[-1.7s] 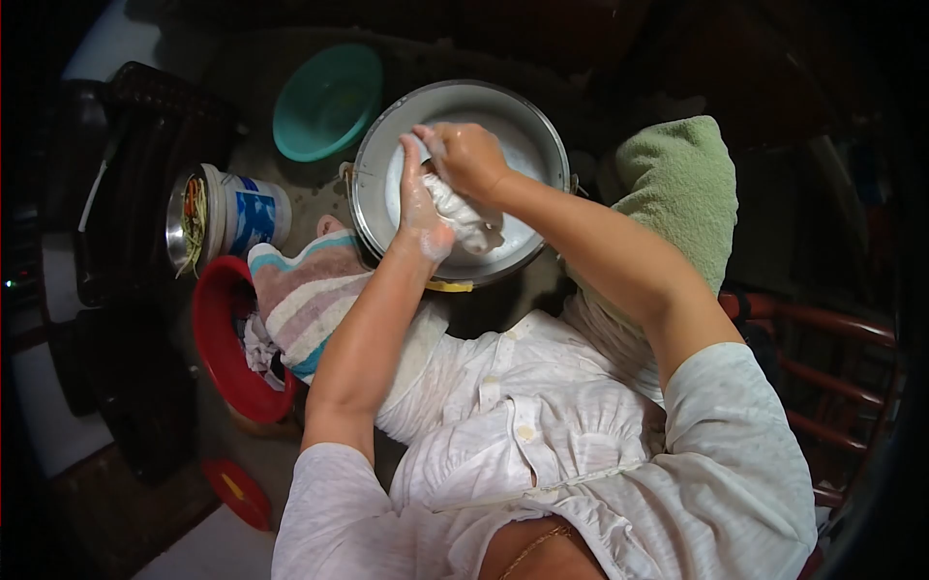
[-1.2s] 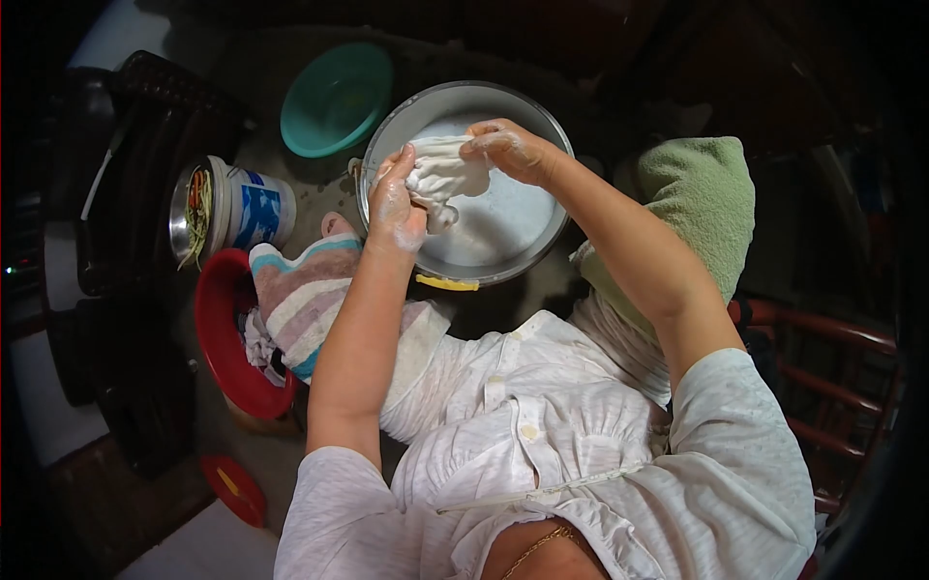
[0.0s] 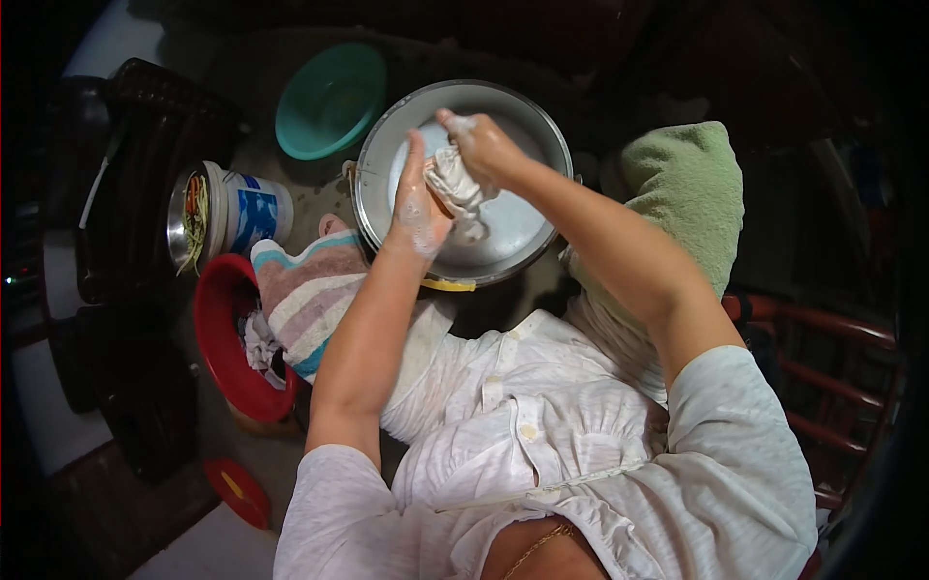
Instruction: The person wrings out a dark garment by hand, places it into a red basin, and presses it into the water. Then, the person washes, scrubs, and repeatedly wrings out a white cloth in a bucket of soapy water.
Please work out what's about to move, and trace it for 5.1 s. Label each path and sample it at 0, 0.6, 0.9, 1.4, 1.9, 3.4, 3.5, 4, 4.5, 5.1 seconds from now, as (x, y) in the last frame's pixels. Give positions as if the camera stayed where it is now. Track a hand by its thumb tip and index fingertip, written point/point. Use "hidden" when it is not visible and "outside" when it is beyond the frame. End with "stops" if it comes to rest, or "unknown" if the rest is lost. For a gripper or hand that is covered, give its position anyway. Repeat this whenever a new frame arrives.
white cloth garment: (456, 186) (430, 165) (425, 173) (472, 229) (450, 188) (417, 189) (416, 210) (456, 208) (434, 175) (473, 224)
left hand: (417, 141)/(455, 138) (360, 137)/(376, 132) (373, 144)/(389, 141) (402, 148)/(434, 148) (400, 146)/(438, 140) (384, 150)/(409, 146) (404, 155)/(439, 157) (414, 135)/(456, 137) (386, 141)/(412, 139) (419, 150)/(453, 149)
right hand: (440, 118)/(451, 148) (464, 130)/(458, 132) (428, 127)/(421, 128) (414, 179)/(416, 173) (450, 114)/(449, 145) (398, 168)/(412, 182) (392, 197)/(411, 198) (419, 160)/(434, 158) (450, 132)/(450, 144) (420, 154)/(430, 159)

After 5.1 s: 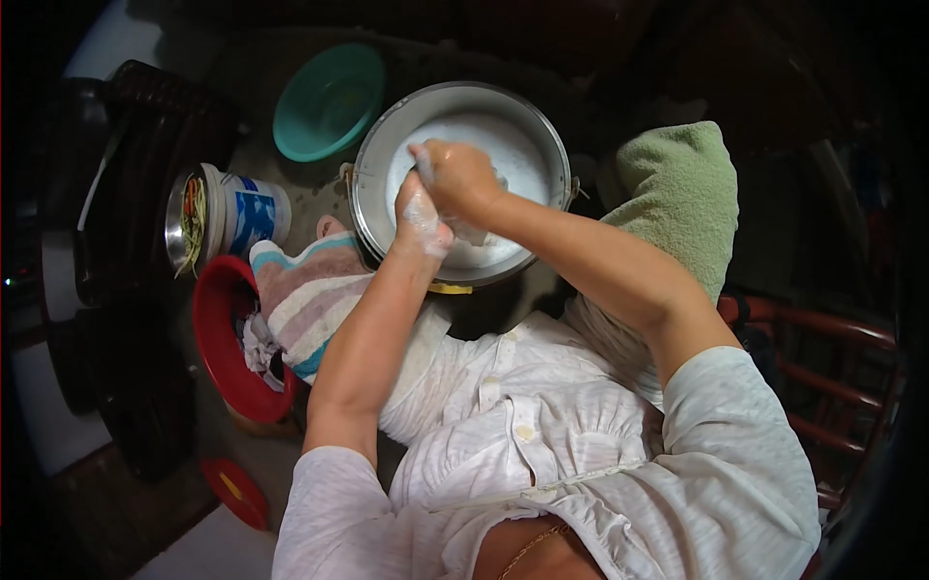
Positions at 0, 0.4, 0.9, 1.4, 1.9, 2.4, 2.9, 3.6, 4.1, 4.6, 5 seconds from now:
white cloth garment: (469, 226) (463, 222) (472, 194) (440, 180) (424, 193) (480, 189) (448, 184) (412, 177) (484, 190) (430, 185) (434, 169)
left hand: (416, 153)/(448, 153) (416, 162)/(437, 161) (396, 172)/(426, 178) (395, 149)/(411, 143) (387, 152)/(406, 152) (406, 167)/(435, 167) (413, 147)/(426, 145) (384, 154)/(402, 154) (404, 156)/(441, 166) (399, 142)/(423, 146) (386, 150)/(410, 150)
right hand: (416, 158)/(426, 163) (425, 164)/(436, 165) (399, 191)/(414, 191) (444, 128)/(441, 150) (410, 166)/(400, 170) (404, 201)/(408, 195) (445, 119)/(448, 145) (417, 174)/(397, 167) (398, 190)/(412, 192) (447, 132)/(451, 175) (458, 143)/(454, 135)

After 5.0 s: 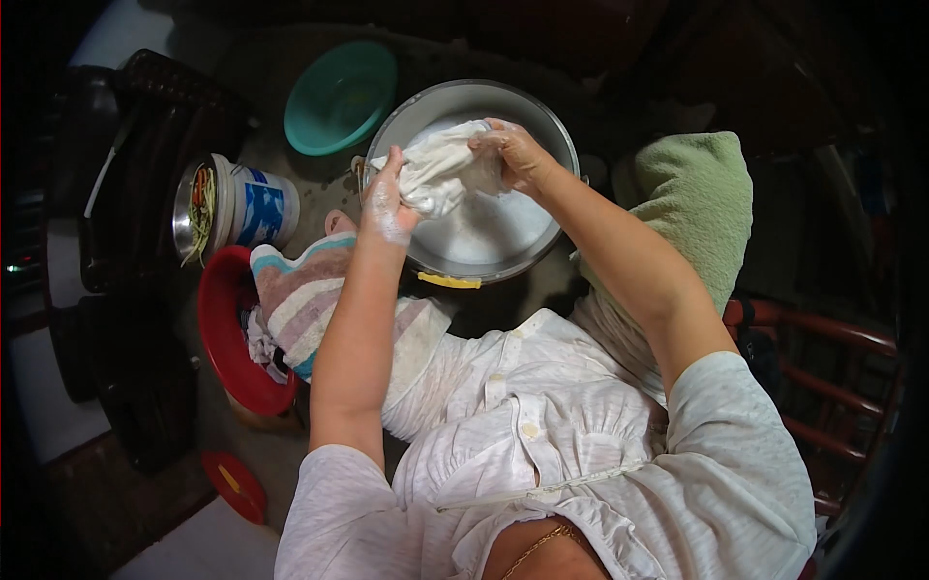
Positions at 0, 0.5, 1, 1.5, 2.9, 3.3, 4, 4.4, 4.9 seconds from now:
white cloth garment: (446, 167) (464, 218) (464, 201) (433, 154) (446, 165) (459, 201) (455, 181) (436, 164) (446, 157)
left hand: (397, 145)/(422, 146) (427, 148)/(460, 148) (423, 151)/(455, 149) (404, 145)/(388, 130) (407, 142)/(419, 139) (437, 157)/(463, 153) (419, 135)/(438, 131) (398, 143)/(399, 134) (422, 145)/(429, 136)
right hand: (471, 140)/(467, 132) (421, 167)/(431, 166) (451, 150)/(464, 159) (453, 189)/(438, 151) (465, 118)/(450, 126) (439, 180)/(446, 171) (468, 125)/(452, 140) (466, 150)/(453, 132) (474, 122)/(463, 113)

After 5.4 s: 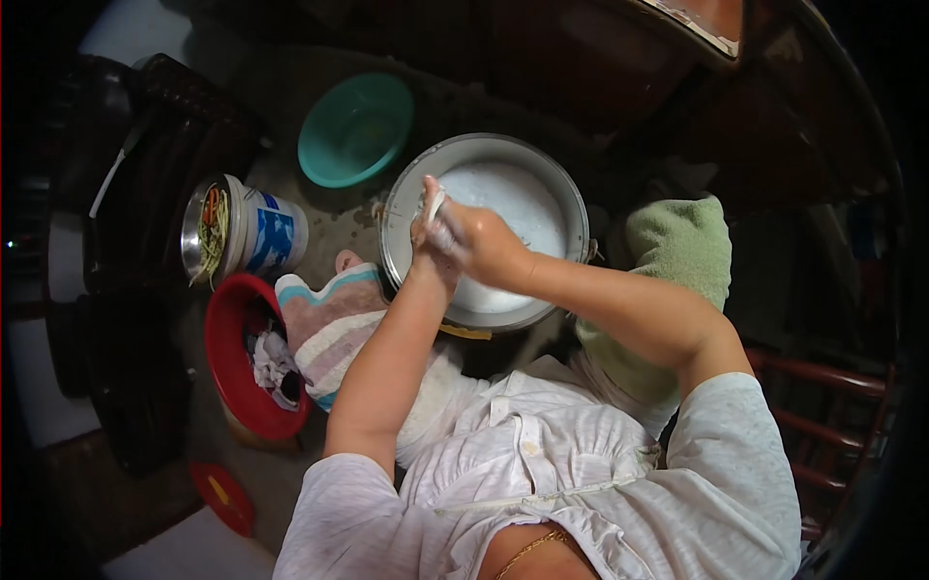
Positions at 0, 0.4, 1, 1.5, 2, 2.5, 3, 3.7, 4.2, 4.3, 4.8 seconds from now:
white cloth garment: (440, 217) (441, 227) (486, 228) (449, 237) (451, 238) (479, 224) (475, 214) (486, 238) (478, 231) (459, 230) (476, 234)
left hand: (427, 180)/(455, 193) (440, 205)/(468, 202) (463, 202)/(468, 198) (441, 202)/(466, 206) (448, 212)/(475, 208) (426, 192)/(460, 184) (428, 190)/(442, 185) (413, 193)/(452, 195) (427, 191)/(451, 196) (417, 197)/(454, 200) (443, 202)/(480, 211)
right hand: (430, 234)/(442, 230) (444, 230)/(451, 225) (496, 167)/(490, 185) (440, 253)/(449, 250) (447, 240)/(455, 232) (479, 213)/(477, 215) (487, 181)/(471, 172) (460, 202)/(461, 221) (461, 196)/(459, 199) (448, 219)/(447, 221) (448, 255)/(445, 246)

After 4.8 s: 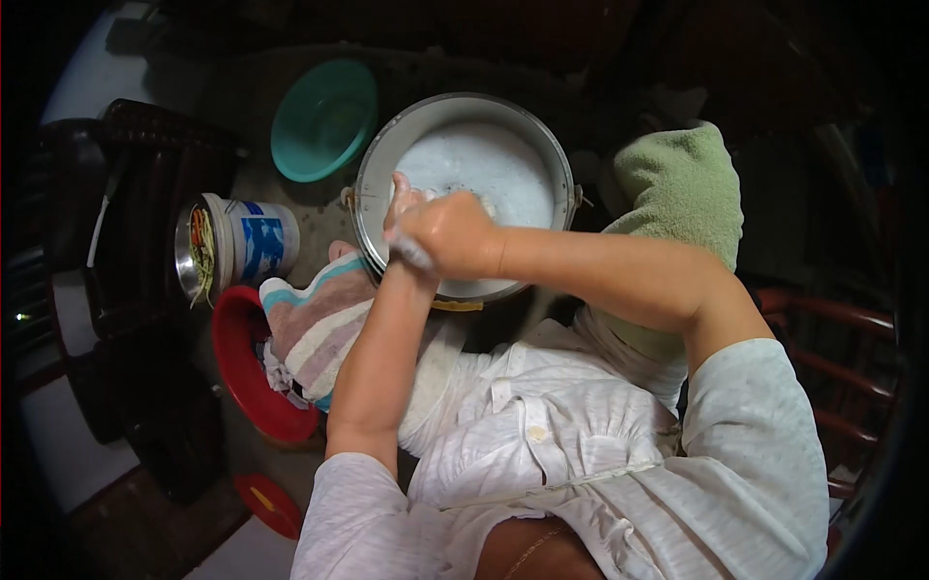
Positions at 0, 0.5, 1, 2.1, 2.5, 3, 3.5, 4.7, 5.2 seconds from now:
white cloth garment: (443, 203) (445, 226) (437, 194) (443, 185) (446, 190) (465, 233) (409, 226) (463, 209) (437, 187)
left hand: (404, 176)/(446, 177) (378, 180)/(433, 174) (384, 168)/(397, 159) (386, 167)/(402, 162) (409, 167)/(415, 163) (430, 182)/(453, 174) (402, 183)/(435, 179) (415, 167)/(448, 162) (398, 171)/(400, 173)
right hand: (413, 232)/(408, 223) (414, 206)/(424, 195) (439, 147)/(445, 165) (455, 150)/(439, 136) (446, 149)/(439, 145) (416, 186)/(432, 186) (406, 220)/(414, 217) (436, 124)/(445, 157) (449, 167)/(434, 162)

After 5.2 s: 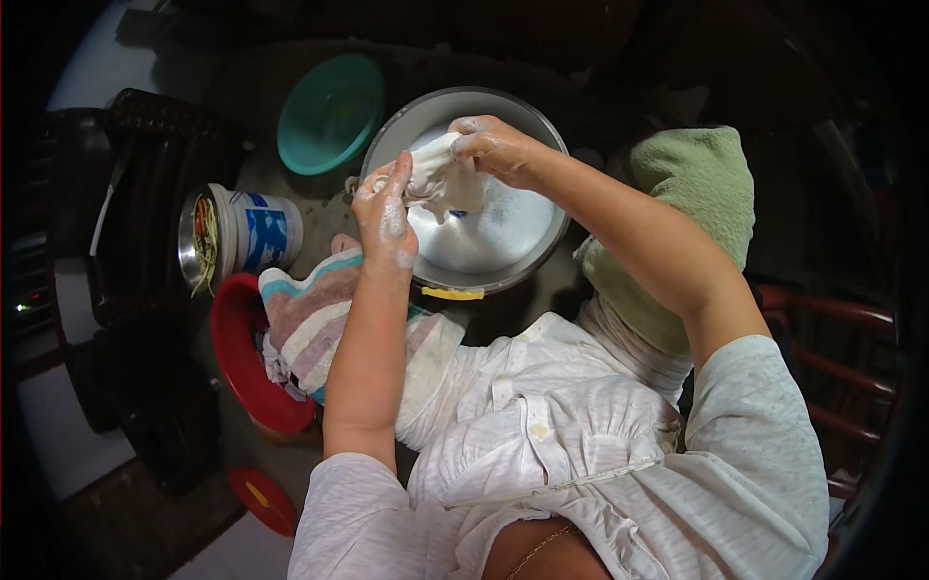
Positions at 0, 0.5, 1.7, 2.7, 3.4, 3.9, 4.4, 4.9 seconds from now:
white cloth garment: (443, 175) (412, 206) (434, 187) (454, 171) (422, 199) (428, 207) (459, 206) (464, 178)
left hand: (403, 158)/(405, 161) (391, 165)/(433, 170) (387, 153)/(419, 146) (424, 201)/(400, 186) (400, 181)/(422, 168) (424, 178)/(459, 177) (440, 175)/(468, 167) (442, 169)/(420, 163)
right hand: (455, 155)/(440, 151) (398, 210)/(413, 198) (467, 201)/(439, 154) (484, 141)/(478, 141) (411, 223)/(404, 213) (427, 214)/(436, 214) (441, 176)/(455, 187) (451, 125)/(448, 160)

